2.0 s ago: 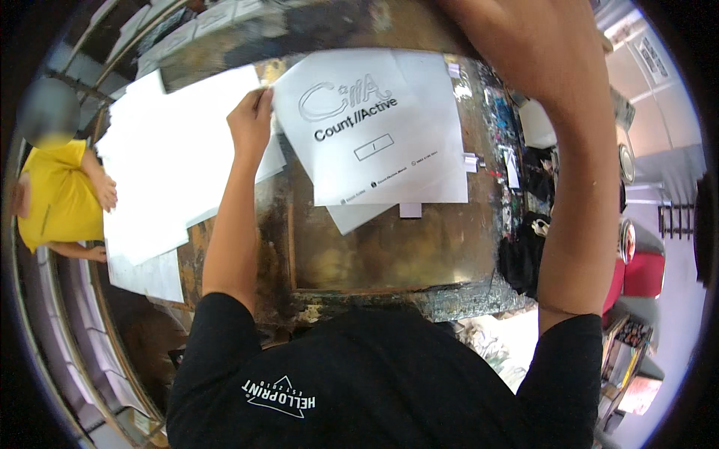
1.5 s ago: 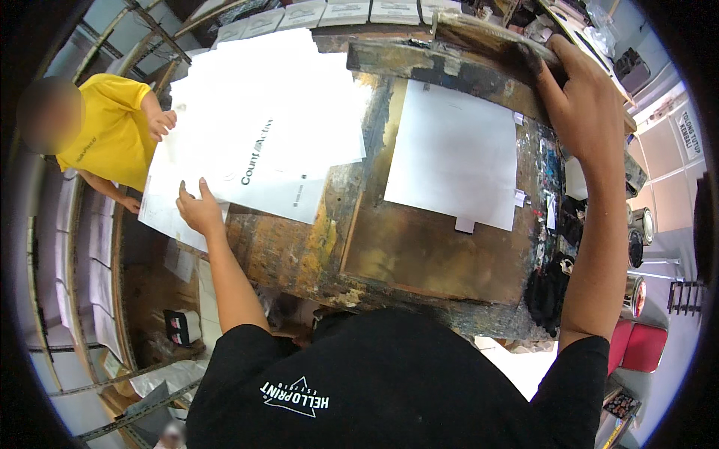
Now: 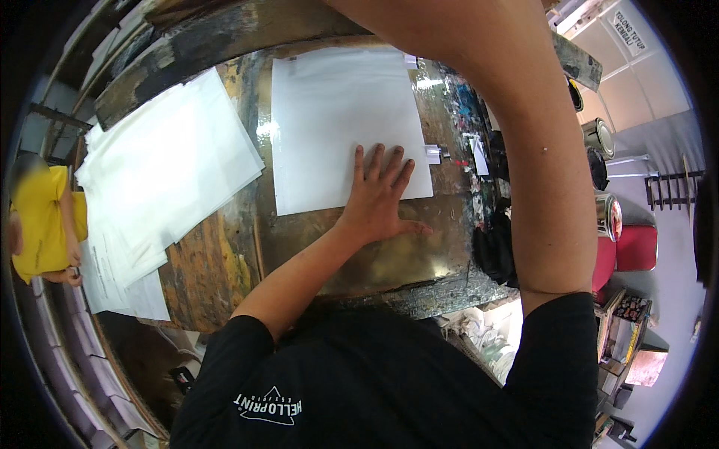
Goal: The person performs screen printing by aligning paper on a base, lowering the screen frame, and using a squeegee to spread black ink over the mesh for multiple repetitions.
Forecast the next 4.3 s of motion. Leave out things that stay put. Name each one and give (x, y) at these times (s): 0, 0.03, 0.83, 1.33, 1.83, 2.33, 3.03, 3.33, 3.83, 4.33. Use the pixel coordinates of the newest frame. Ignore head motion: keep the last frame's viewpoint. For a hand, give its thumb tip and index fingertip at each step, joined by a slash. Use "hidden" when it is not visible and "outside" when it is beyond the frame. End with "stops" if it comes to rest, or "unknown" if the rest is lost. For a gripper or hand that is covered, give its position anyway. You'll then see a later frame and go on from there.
translucent printed Count//Active sheet: (348, 129) (348, 129) (301, 235) (301, 235) (301, 235) (301, 235) (301, 235) (301, 235) (341, 125) (348, 128)
ink-stained screen printing frame: (298, 22) (292, 22) (314, 77) (343, 125) (342, 126) (342, 127) (304, 110) (277, 53) (266, 27) (285, 12)
wooden squeegee: hidden hidden (355, 31) (367, 186) (353, 107) (348, 42) (349, 123) hidden hidden hidden
left hand: (427, 233)/(406, 163) (427, 233)/(406, 162) (251, 168)/(201, 132) (301, 244)/(253, 206) (303, 258)/(254, 213) (303, 258)/(249, 208) (239, 192)/(190, 157) (233, 130)/(213, 114) (290, 75)/(285, 66) (292, 82)/(286, 72)
right hand: outside outside (330, 46)/(373, 14) (384, 196)/(373, 169) (369, 115)/(356, 95) (361, 53)/(349, 28) (361, 133)/(370, 92) outside outside outside

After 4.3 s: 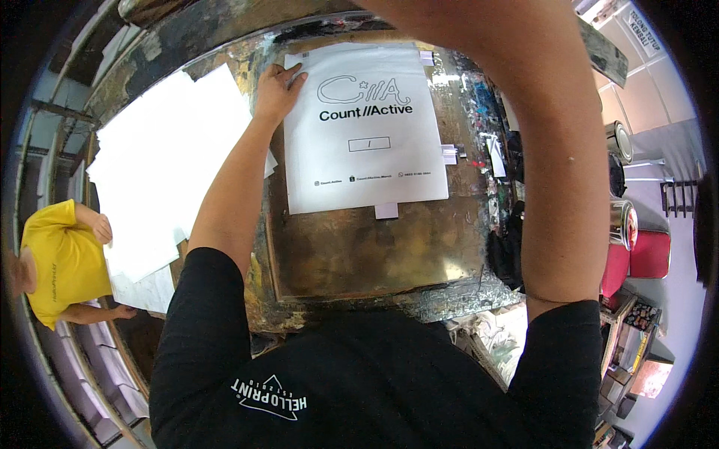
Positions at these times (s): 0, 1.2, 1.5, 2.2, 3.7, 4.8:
translucent printed Count//Active sheet: (362, 127) (283, 189) (271, 200) (272, 203) (279, 201) (297, 190)
ink-stained screen printing frame: (281, 13) (322, 23) outside outside (282, 36) (335, 24)
left hand: (305, 77)/(298, 67) (223, 161)/(226, 164) (229, 159)/(232, 159) (230, 158)/(233, 159) (228, 161)/(230, 162) (228, 162)/(228, 164)

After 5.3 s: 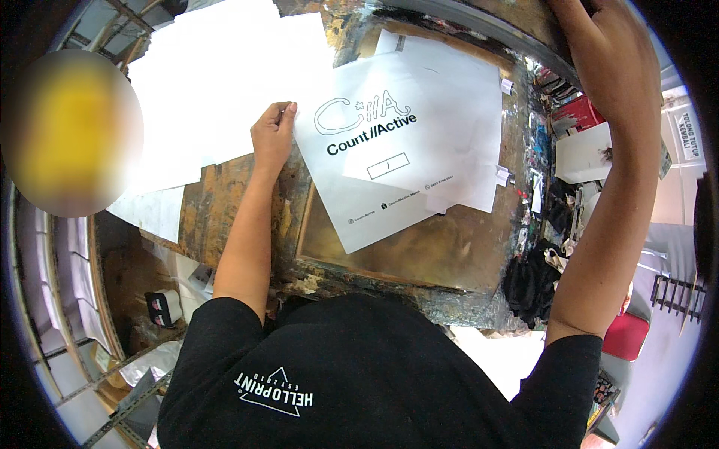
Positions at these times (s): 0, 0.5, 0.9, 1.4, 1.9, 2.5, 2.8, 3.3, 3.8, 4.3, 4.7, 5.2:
translucent printed Count//Active sheet: (380, 148) (381, 149) (381, 150) (381, 150) (381, 149) (381, 150) (381, 150) (383, 150) (385, 150) (387, 148) (387, 152) (401, 167)
ink-stained screen printing frame: (511, 20) (515, 22) (516, 21) (519, 21) (514, 21) (517, 28) (513, 30) (506, 25) (499, 21) (494, 21) outside (494, 48)
wooden squeegee: hidden hidden hidden hidden hidden hidden hidden hidden outside outside outside (532, 18)
left hand: (293, 104)/(290, 107) (293, 105)/(291, 108) (294, 105)/(291, 107) (294, 105)/(292, 107) (295, 105)/(292, 106) (295, 105)/(292, 105) (296, 105)/(292, 106) (297, 106)/(294, 106) (298, 105)/(297, 106) (300, 105)/(297, 106) (313, 95)/(312, 95) (368, 91)/(368, 89)
right hand: outside outside/(563, 14) outside/(560, 13) outside/(569, 18) outside/(560, 7) outside/(555, 20) outside/(550, 7) outside outside outside/(566, 14) outside/(557, 13) (503, 5)/(539, 4)

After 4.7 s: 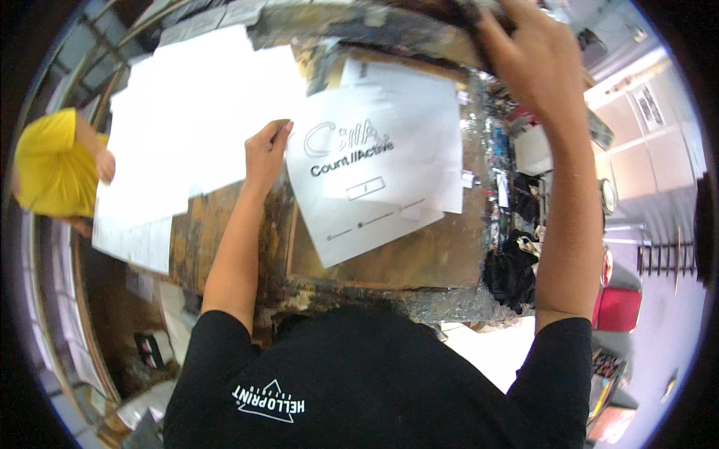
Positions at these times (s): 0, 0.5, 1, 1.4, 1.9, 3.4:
translucent printed Count//Active sheet: (359, 172) (373, 185) (421, 223) stops
ink-stained screen printing frame: (399, 28) (445, 68) (473, 112) (454, 128) (438, 130) (441, 129)
wooden squeegee: (472, 17) (475, 37) (469, 87) (432, 129) (455, 125) (583, 158)
left hand: (289, 124)/(287, 124) (337, 117)/(337, 115) (369, 129)/(333, 17) (355, 171)/(302, 115) (352, 185)/(304, 145) (339, 179)/(295, 125)
right hand: outside/(497, 28) (450, 31)/(481, 23) (414, 83)/(456, 64) (420, 130)/(420, 115) (454, 128)/(451, 105) (590, 158)/(594, 146)

